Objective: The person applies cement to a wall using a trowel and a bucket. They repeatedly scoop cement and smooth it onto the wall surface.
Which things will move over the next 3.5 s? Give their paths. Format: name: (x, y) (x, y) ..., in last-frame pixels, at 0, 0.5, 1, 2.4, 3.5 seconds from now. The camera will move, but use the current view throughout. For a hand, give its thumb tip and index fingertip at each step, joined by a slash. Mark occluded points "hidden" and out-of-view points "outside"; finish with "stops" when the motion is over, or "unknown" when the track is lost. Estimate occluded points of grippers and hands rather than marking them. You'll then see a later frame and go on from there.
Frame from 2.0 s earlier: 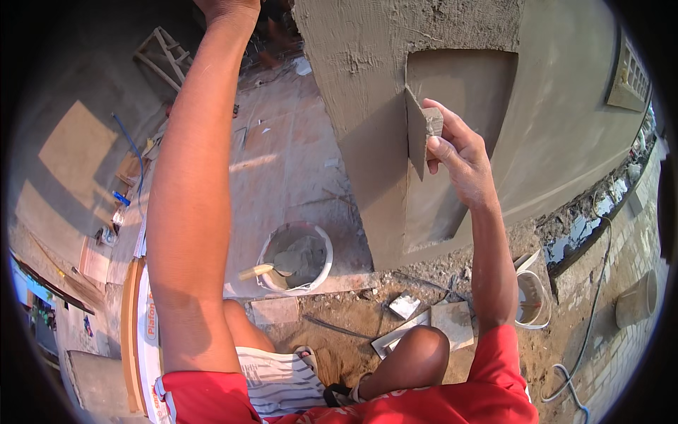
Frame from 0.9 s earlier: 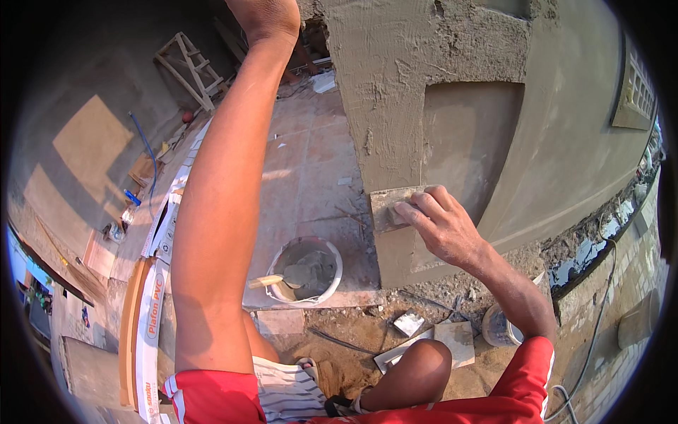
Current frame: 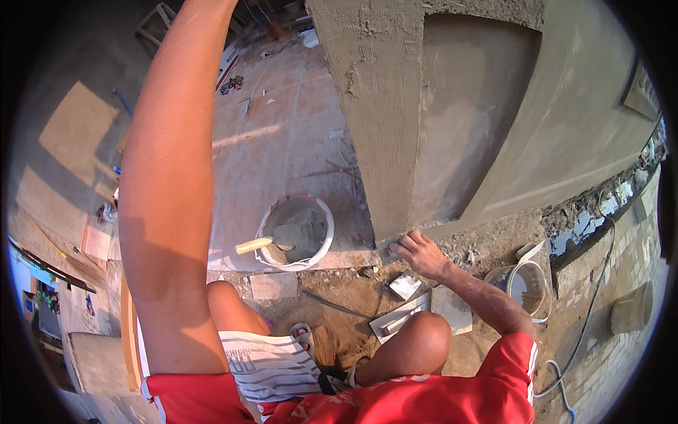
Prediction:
small rectangular plastering float: (392, 249) (453, 108) (422, 215) (411, 108) (423, 107)
right hand: (407, 255)/(393, 243) (465, 118)/(455, 92) (430, 216)/(426, 201) (407, 152)/(424, 121) (436, 116)/(433, 86)

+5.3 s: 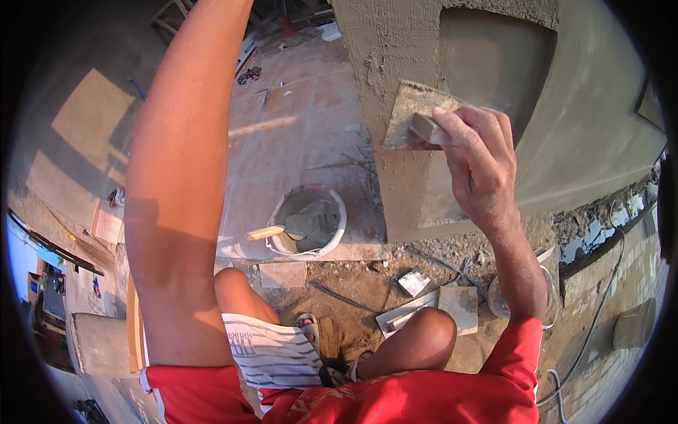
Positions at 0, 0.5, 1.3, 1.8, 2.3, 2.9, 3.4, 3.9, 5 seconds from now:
small rectangular plastering float: (422, 120) (391, 132) (398, 236) (411, 243) (412, 248) (416, 252) (435, 231) (429, 254) (421, 250)
right hand: (446, 138)/(437, 110) (416, 154)/(391, 136) (416, 246)/(402, 233) (429, 254)/(418, 239) (428, 259)/(419, 243) (430, 264)/(423, 248) (440, 244)/(443, 224) (431, 258)/(434, 255) (421, 252)/(424, 245)

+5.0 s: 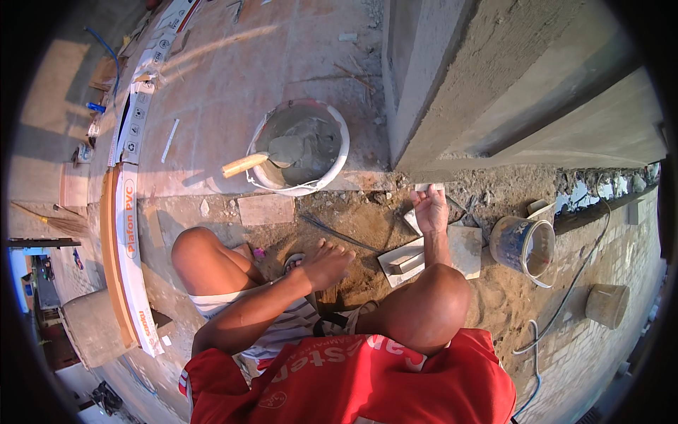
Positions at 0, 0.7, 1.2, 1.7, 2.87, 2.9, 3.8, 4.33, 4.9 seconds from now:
small rectangular plastering float: (429, 183) (429, 179) (411, 173) (426, 182) (474, 153) (462, 156) hidden hidden (588, 89)
left hand: (344, 274)/(349, 254) (346, 276)/(353, 256) (343, 277)/(349, 256) (348, 279)/(354, 258) (378, 266)/(381, 251) (377, 265)/(380, 250) (402, 258)/(412, 244) (403, 261)/(404, 247) (408, 257)/(413, 244)
right hand: (430, 185)/(433, 177) (432, 179)/(435, 173) (415, 175)/(416, 174) (428, 186)/(430, 182) (480, 156)/(480, 151) (466, 161)/(467, 158) unknown

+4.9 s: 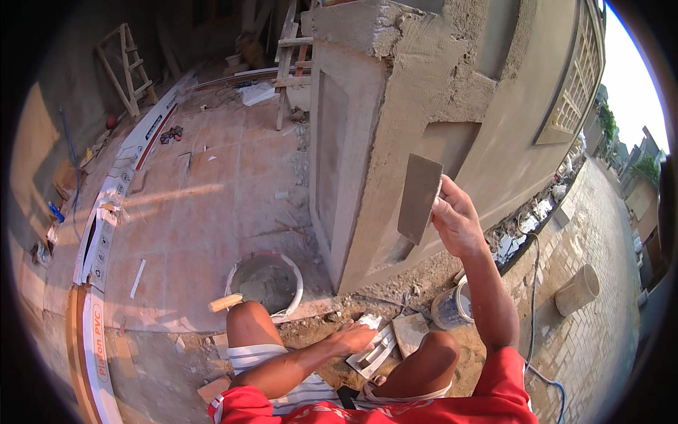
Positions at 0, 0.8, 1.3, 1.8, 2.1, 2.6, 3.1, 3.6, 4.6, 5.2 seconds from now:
small rectangular plastering float: (421, 199) (376, 219) (342, 290) (302, 290) (307, 291) (293, 292) (303, 287) (284, 281) (280, 260) (358, 259)
wooden-handled scooping trowel: (240, 298) (240, 298) (240, 298) (254, 297) (260, 293) (260, 301) (259, 303) (243, 293) (243, 304) (251, 300)
left hand: (370, 348)/(370, 338) (379, 350)/(377, 341) (262, 285)/(254, 277) (249, 295)/(249, 301) (257, 302)/(257, 303) (249, 312)/(245, 302) (249, 319)/(240, 310) (243, 322)/(232, 311) (246, 327)/(234, 314) (245, 311)/(241, 302)
right hand: (430, 199)/(419, 178) (392, 228)/(376, 216) (349, 289)/(342, 277) (307, 287)/(304, 280) (311, 286)/(309, 282) (294, 287)/(293, 283) (306, 281)/(302, 282) (287, 275)/(280, 275) (287, 263)/(276, 256) (360, 268)/(347, 252)

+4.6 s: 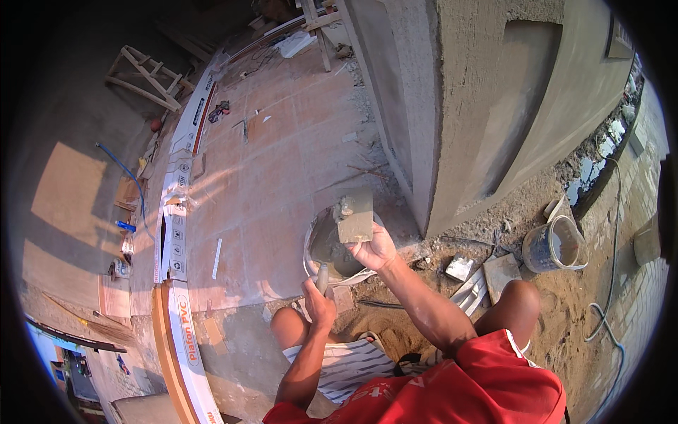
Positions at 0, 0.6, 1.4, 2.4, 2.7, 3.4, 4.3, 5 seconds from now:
small rectangular plastering float: (355, 215) (444, 210) (559, 7) (550, 8) outside (568, 17) (576, 23) (583, 22)
wooden-handled scooping trowel: (323, 267) (334, 259) hidden hidden hidden hidden hidden hidden
left hand: (329, 289)/(315, 278) (328, 270)/(322, 262) (343, 246)/(337, 239) (341, 242)/(339, 238) (338, 242)/(337, 237) (337, 242)/(336, 237) (329, 244)/(326, 241) (328, 244)/(327, 242)
right hand: (363, 218)/(349, 212) (448, 221)/(430, 201) (569, 8)/outside (552, 26)/(569, 9) (556, 5)/outside (575, 18)/(576, 6) (590, 27)/(582, 16) (592, 24)/(589, 11)

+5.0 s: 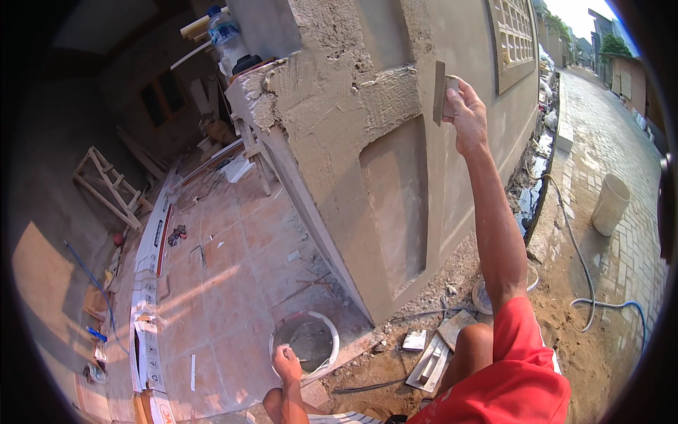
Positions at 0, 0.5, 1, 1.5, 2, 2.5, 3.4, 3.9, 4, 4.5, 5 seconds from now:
small rectangular plastering float: (442, 93) (338, 133) (431, 92) (335, 123) (346, 139) (353, 19) (304, 98) (360, 233) (366, 190) (285, 83) (372, 101)
left hand: (289, 349)/(288, 347) (299, 344)/(297, 342) (298, 343)/(294, 343) (298, 342)/(296, 341) (301, 341)/(299, 339) (303, 340)/(301, 339) stops
right hand: (448, 91)/(447, 78) (349, 144)/(354, 114) (438, 88)/(435, 79) (350, 115)/(338, 92) (369, 145)/(349, 130) (367, 19)/(350, 1) (328, 94)/(302, 74) (372, 235)/(360, 212) (375, 184)/(360, 169) (317, 80)/(291, 64) (374, 107)/(370, 86)

